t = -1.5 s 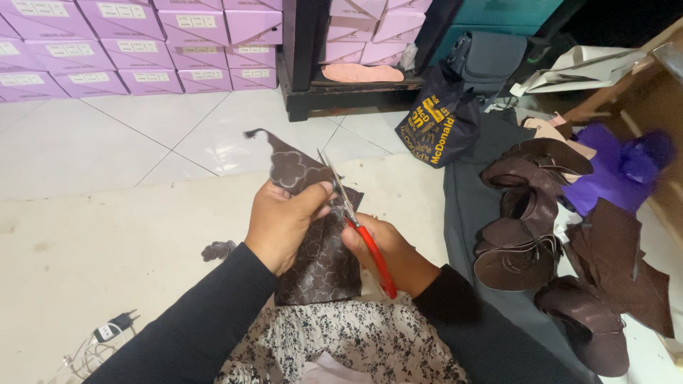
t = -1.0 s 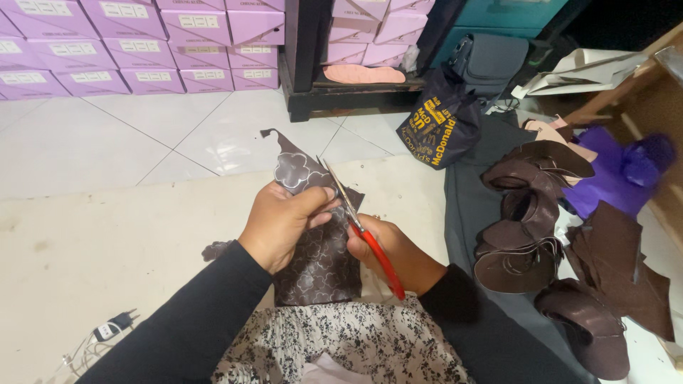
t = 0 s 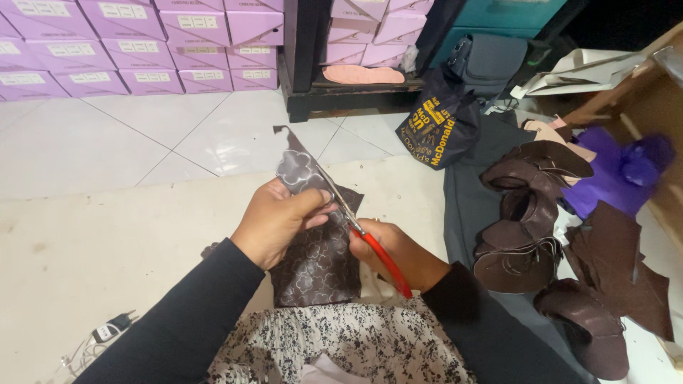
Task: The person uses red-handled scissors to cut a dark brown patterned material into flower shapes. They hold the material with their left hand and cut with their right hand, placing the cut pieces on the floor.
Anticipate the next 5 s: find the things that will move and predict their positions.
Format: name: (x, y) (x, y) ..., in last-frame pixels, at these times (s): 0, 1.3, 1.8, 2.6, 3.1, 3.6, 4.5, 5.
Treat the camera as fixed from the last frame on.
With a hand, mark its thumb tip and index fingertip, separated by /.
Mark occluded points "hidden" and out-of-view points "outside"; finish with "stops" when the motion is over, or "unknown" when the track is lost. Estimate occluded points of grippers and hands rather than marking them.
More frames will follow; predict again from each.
right hand: (350, 242)/(360, 253) (351, 246)/(363, 252) (354, 246)/(365, 252) (357, 242)/(354, 248) (349, 234)/(351, 247) (347, 235)/(348, 245) (352, 237)/(358, 247) (352, 235)/(356, 248)

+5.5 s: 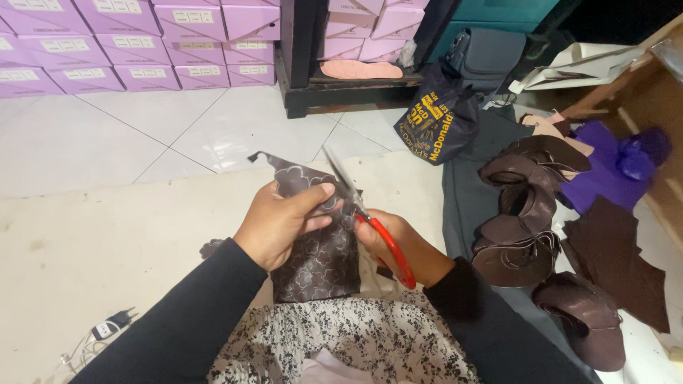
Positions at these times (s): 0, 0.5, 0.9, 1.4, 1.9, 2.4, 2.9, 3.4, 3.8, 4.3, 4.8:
red-handled scissors: (367, 218) (368, 231) (359, 232) (371, 226) (361, 212) (361, 199) (364, 209) (363, 208) (363, 211) stops
small brown flower-patterned leather piece: (302, 182) (304, 181) (306, 184) (299, 177) (321, 168) (325, 145) (334, 145) stops
left hand: (324, 191)/(324, 185) (327, 202)/(322, 185) (328, 211)/(322, 189) (320, 199)/(318, 185) (326, 194)/(329, 182) (326, 159)/(323, 157) (336, 164)/(336, 167) (336, 165)/(336, 170) (334, 166)/(332, 171) stops
right hand: (360, 227)/(358, 242) (360, 245)/(359, 253) (349, 251)/(359, 257) (362, 238)/(365, 248) (353, 215)/(352, 237) (365, 201)/(346, 228) (358, 220)/(346, 227) (358, 222)/(347, 225) (354, 220)/(346, 230) (354, 222)/(347, 232) (358, 224)/(351, 237)

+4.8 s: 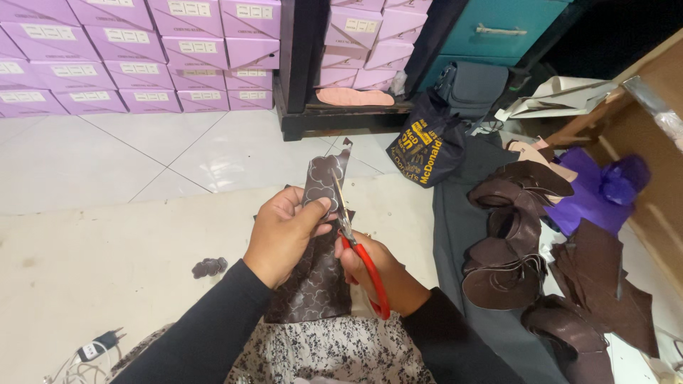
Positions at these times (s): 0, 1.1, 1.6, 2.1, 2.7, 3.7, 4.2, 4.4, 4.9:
small brown flower-patterned leather piece: (324, 181) (326, 190) (332, 195) (330, 193) (330, 194) (325, 197) stops
left hand: (325, 200)/(325, 203) (319, 208)/(324, 207) (326, 212)/(332, 213) (328, 213)/(333, 214) stops
right hand: (346, 249)/(340, 260) (346, 263)/(355, 274) (344, 262)/(343, 269) (349, 259)/(348, 270) (350, 260)/(343, 268) (349, 253)/(347, 270) stops

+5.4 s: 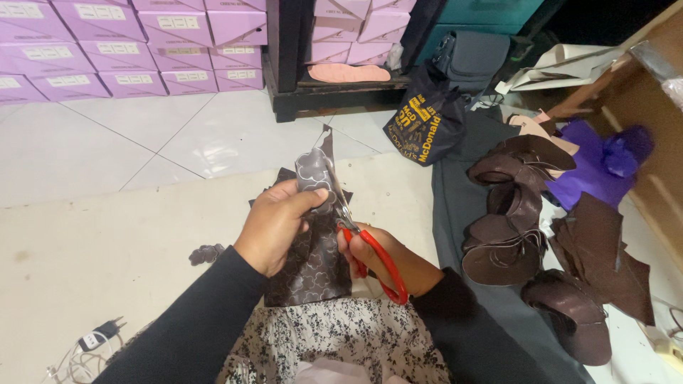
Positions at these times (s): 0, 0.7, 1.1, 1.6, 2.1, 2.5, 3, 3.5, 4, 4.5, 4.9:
small brown flower-patterned leather piece: (317, 173) (317, 180) (315, 174) (313, 172) (315, 174) (316, 177) (321, 176) (322, 178) (324, 181) (328, 187) (328, 191)
left hand: (322, 192)/(330, 193) (318, 199)/(324, 202) (322, 193)/(328, 196) (320, 191)/(328, 193) (320, 193)/(327, 197) (318, 195)/(325, 197) (316, 190)/(323, 192) (321, 190)/(325, 201) stops
right hand: (354, 238)/(344, 253) (344, 239)/(350, 259) (347, 237)/(349, 254) (344, 234)/(344, 254) (346, 236)/(356, 255) (344, 237)/(357, 257) (346, 234)/(353, 254) (343, 237)/(349, 255) (344, 236)/(347, 255) (346, 244)/(358, 260) (345, 247)/(361, 261)

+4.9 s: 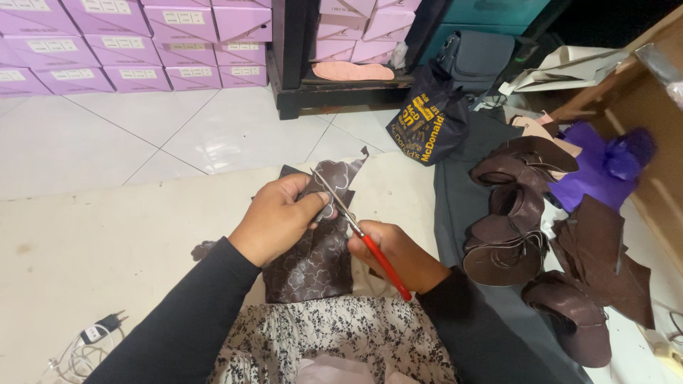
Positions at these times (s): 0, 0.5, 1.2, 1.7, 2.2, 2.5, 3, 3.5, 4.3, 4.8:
small brown flower-patterned leather piece: (332, 185) (332, 186) (336, 184) (335, 186) (333, 188) (333, 189) (338, 194) (336, 194) (335, 200) (334, 201)
right hand: (349, 242)/(364, 257) (348, 240)/(364, 256) (344, 234)/(351, 253) (345, 236)/(358, 258) (346, 238)/(361, 260) (350, 239)/(360, 260) (349, 236)/(351, 255) (353, 235)/(357, 255) stops

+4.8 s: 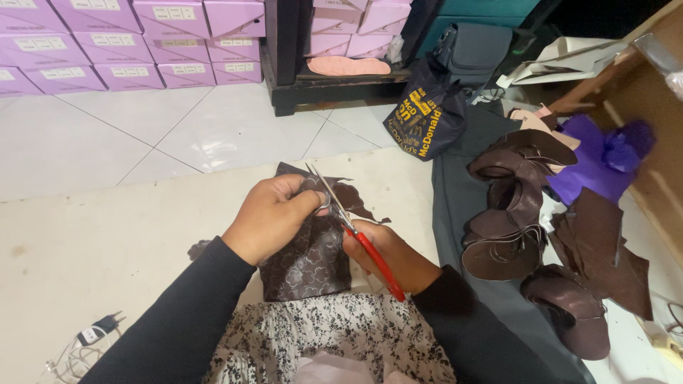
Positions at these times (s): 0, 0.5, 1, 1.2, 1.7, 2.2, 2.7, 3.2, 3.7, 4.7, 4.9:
left hand: (317, 196)/(328, 199) (320, 205)/(323, 211) (321, 196)/(327, 206) (327, 202)/(331, 211) (328, 198)/(337, 209) (329, 191)/(342, 201) (330, 195)/(339, 207) (327, 194)/(336, 204) (327, 194)/(333, 203) stops
right hand: (345, 235)/(357, 254) (342, 241)/(351, 255) (343, 237)/(351, 253) (341, 240)/(344, 253) (349, 235)/(352, 253) (347, 228)/(348, 245) (348, 231)/(355, 249) (344, 232)/(351, 246) stops

